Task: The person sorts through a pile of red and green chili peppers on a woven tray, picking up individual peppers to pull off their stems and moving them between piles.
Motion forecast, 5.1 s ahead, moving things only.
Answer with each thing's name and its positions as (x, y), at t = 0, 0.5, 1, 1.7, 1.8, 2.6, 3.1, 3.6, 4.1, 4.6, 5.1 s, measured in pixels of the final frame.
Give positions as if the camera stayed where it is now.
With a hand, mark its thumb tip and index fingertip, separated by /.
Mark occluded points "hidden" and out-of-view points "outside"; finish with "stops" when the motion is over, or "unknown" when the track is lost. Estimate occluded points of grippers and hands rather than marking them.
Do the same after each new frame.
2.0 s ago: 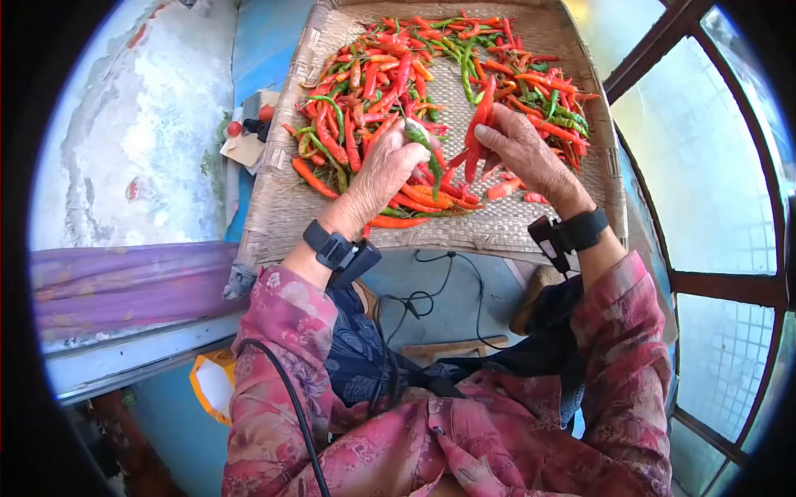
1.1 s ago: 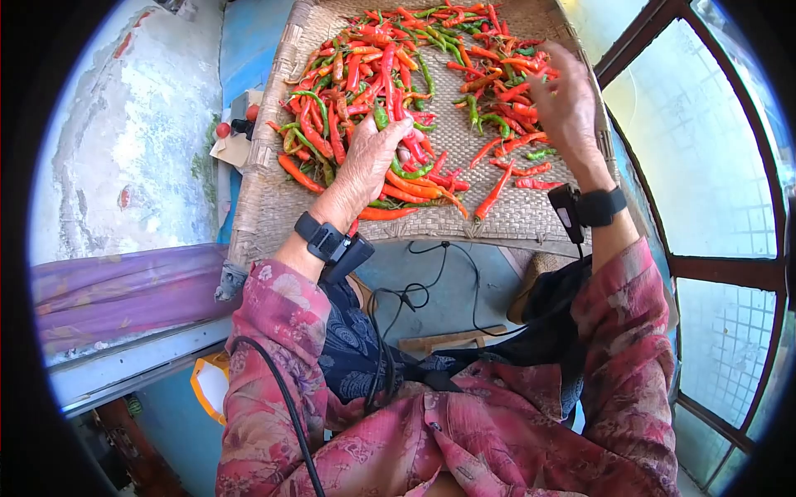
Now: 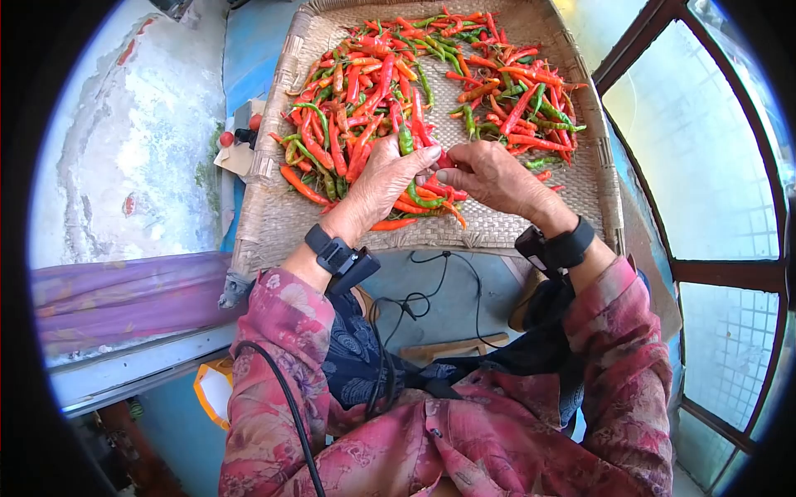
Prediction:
curved green chili pepper: (405, 140) (411, 145) (366, 116) hidden hidden hidden hidden hidden hidden hidden hidden
left hand: (436, 146)/(434, 151) (438, 141)/(445, 153) (389, 103)/(402, 116) (403, 129)/(411, 156) (410, 130)/(416, 157) (429, 122)/(433, 126) (413, 146)/(412, 146) (440, 62)/(429, 61) (447, 149)/(452, 147) (427, 210)/(436, 189) (394, 117)/(388, 100)
right hand: (437, 173)/(451, 170) (499, 107)/(503, 106) (547, 77)/(528, 88) unknown

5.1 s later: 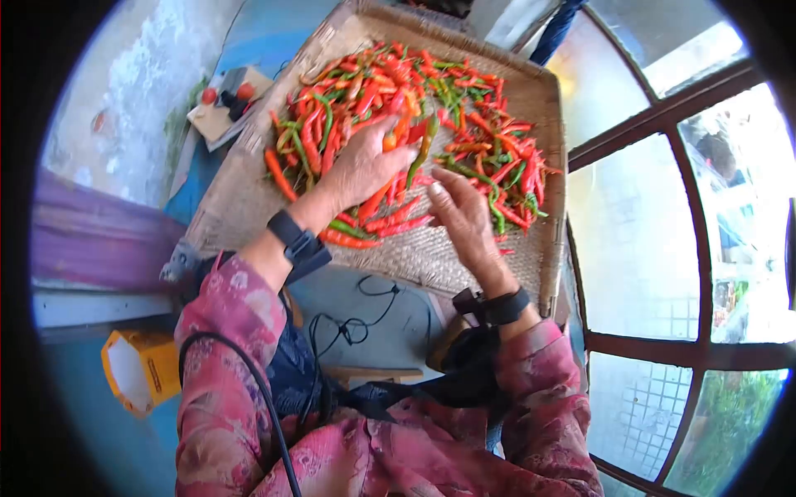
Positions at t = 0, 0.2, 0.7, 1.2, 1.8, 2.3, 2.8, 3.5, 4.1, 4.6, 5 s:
long orange chili pepper: (377, 199) (413, 154) (439, 182) (386, 203) (366, 201) (389, 242) (376, 232) (385, 207) (442, 184) (524, 169) (524, 169)
olive green chili pepper: (423, 149) (448, 163) hidden hidden hidden hidden hidden hidden hidden hidden hidden
red chili pepper: hidden hidden hidden (394, 194) (475, 168) hidden hidden hidden hidden hidden hidden
left hand: (417, 153)/(411, 132) (421, 167)/(413, 146) (439, 195)/(429, 191) (411, 153)/(416, 153) (383, 142)/(391, 151) (429, 211)/(428, 217) (410, 190)/(411, 194) (391, 144)/(402, 155) (415, 182)/(409, 171) (386, 234)/(391, 223) (402, 201)/(404, 195)
right hand: (431, 183)/(432, 176) (430, 175)/(427, 181) (464, 168)/(451, 173) (497, 168)/(492, 180) (475, 168)/(472, 172) (434, 184)/(430, 193) (544, 160)/(553, 158) (518, 162)/(541, 154) (437, 199)/(436, 202) (484, 180)/(483, 179) (448, 195)/(452, 205)

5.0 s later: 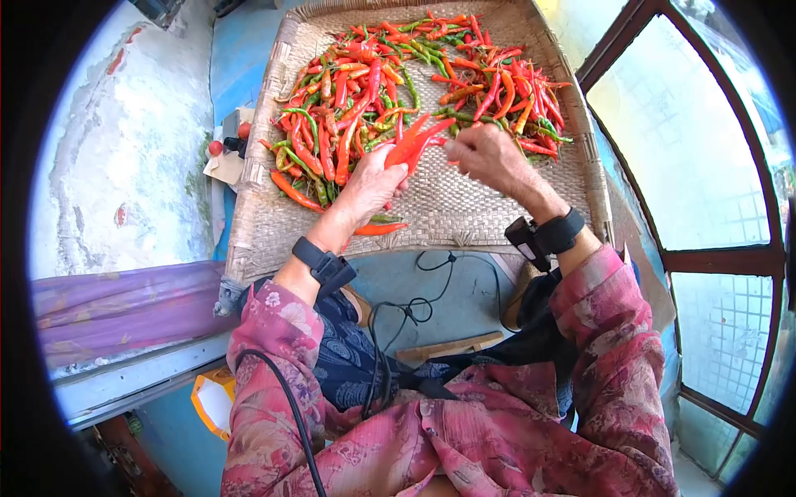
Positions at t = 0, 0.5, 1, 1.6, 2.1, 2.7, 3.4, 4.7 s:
thick red chili pepper: (420, 139) (473, 111) hidden hidden hidden hidden hidden hidden
long red chili pepper: (414, 149) (385, 102) (448, 131) hidden hidden hidden hidden hidden
orange-red chili pepper: (405, 140) (364, 118) (406, 141) (426, 134) hidden hidden hidden hidden
slender red chili pepper: hidden hidden hidden hidden hidden (381, 132) (361, 121) (386, 127)
curved red chili pepper: hidden hidden hidden hidden hidden hidden (446, 170) (410, 210)
left hand: (405, 170)/(409, 164) (385, 132)/(394, 136) (426, 161)/(431, 177) (435, 163)/(436, 180) (411, 163)/(404, 125) (405, 137)/(409, 130) (383, 115)/(395, 104) (391, 130)/(410, 134)
right hand: (445, 147)/(457, 156) (482, 93)/(479, 107) (434, 136)/(434, 158) (416, 153)/(417, 168) (500, 72)/(493, 80) (413, 162)/(417, 154) (463, 91)/(451, 97) (405, 175)/(424, 179)

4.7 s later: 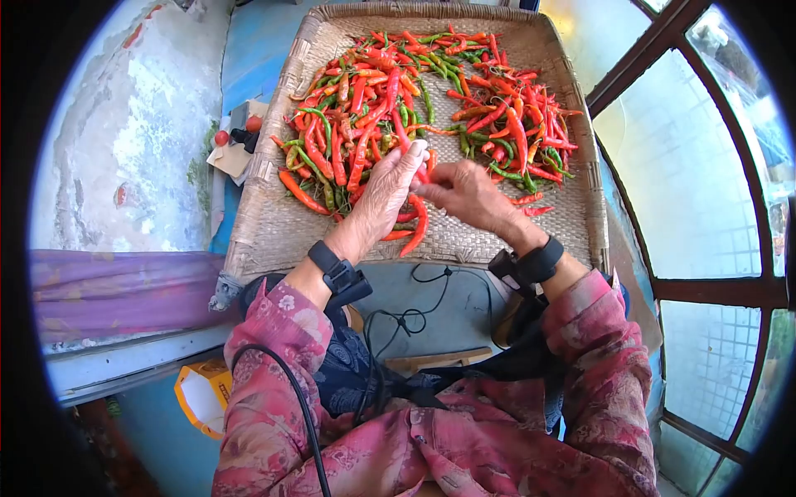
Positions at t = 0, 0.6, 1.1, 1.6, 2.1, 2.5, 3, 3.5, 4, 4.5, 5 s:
curved red chili pepper: (419, 224) (440, 208) (458, 194) (458, 194) (458, 194) (458, 194) (458, 194) (449, 192) hidden hidden hidden
orange-red chili pepper: hidden (433, 162) (481, 109) hidden hidden hidden hidden hidden hidden hidden hidden
red chili pepper: hidden hidden hidden (427, 170) (476, 136) hidden hidden hidden hidden hidden hidden
left hand: (408, 142)/(424, 148) (429, 217)/(423, 211) (392, 143)/(396, 135) (425, 155)/(426, 157) (432, 170)/(429, 135) (436, 164)/(434, 171) (430, 160)/(426, 163) (388, 125)/(387, 125) (427, 136)/(431, 137) (440, 138)/(433, 116) (427, 185)/(431, 169)
right hand: (417, 189)/(434, 194) (441, 188)/(430, 172) (477, 115)/(471, 115) (426, 191)/(432, 190) (481, 156)/(486, 166) (471, 170)/(466, 184) (524, 89)/(515, 92) (458, 195)/(454, 189) (453, 171)/(458, 159) (445, 192)/(448, 178) (464, 194)/(454, 183)

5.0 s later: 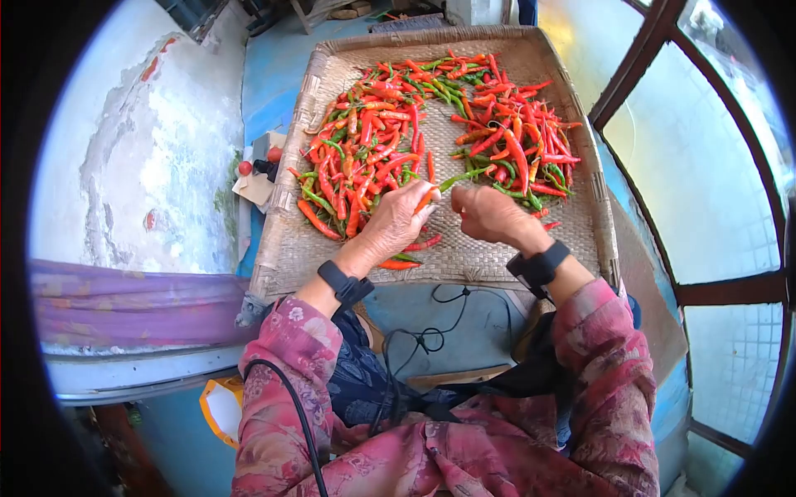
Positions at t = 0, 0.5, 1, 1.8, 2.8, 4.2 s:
thin green chili pepper: (461, 178) (458, 156) hidden hidden hidden hidden
small orange chili pepper: (425, 199) (410, 181) (385, 171) (402, 202) hidden hidden
yellowish chili pepper: hidden hidden (415, 202) hidden (428, 172) hidden
left hand: (430, 209)/(433, 195) (430, 186)/(432, 175) (410, 176)/(417, 157) (382, 154)/(405, 158) (409, 172)/(408, 163) (383, 159)/(389, 163)
right hand: (469, 216)/(459, 206) (447, 171)/(453, 176) (481, 136)/(471, 148) (406, 219)/(415, 218) (431, 195)/(442, 209) (445, 167)/(453, 182)

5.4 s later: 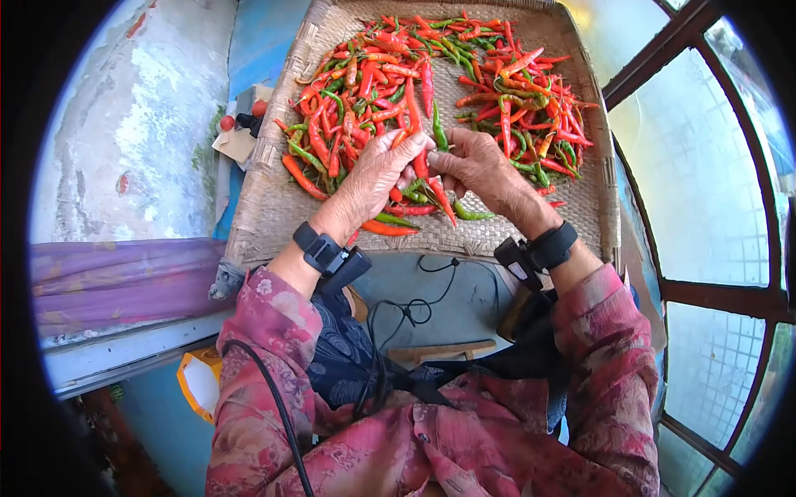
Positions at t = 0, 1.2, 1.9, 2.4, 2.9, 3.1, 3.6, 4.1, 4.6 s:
red chili pepper: (414, 124) (408, 169) hidden hidden hidden hidden hidden hidden hidden
dark green chili pepper: hidden hidden hidden hidden (430, 164) (424, 174) (513, 82) hidden hidden
light green chili pepper: hidden hidden hidden hidden (412, 161) (411, 154) (377, 122) (404, 125) (428, 120)
left hand: (425, 135)/(429, 149) (396, 110)/(419, 114) (416, 172)/(423, 168) (409, 177)/(396, 160) (417, 171)/(416, 156) (414, 165)/(415, 154) (381, 127)/(386, 118) (410, 133)/(416, 123) (413, 124)/(432, 158)
right hand: (427, 156)/(428, 156) (406, 190)/(416, 204) (430, 195)/(439, 186) (512, 80)/(496, 97) (438, 177)/(435, 156) (442, 178)/(447, 167) (521, 92)/(513, 108) (411, 183)/(422, 194) (537, 90)/(517, 99)

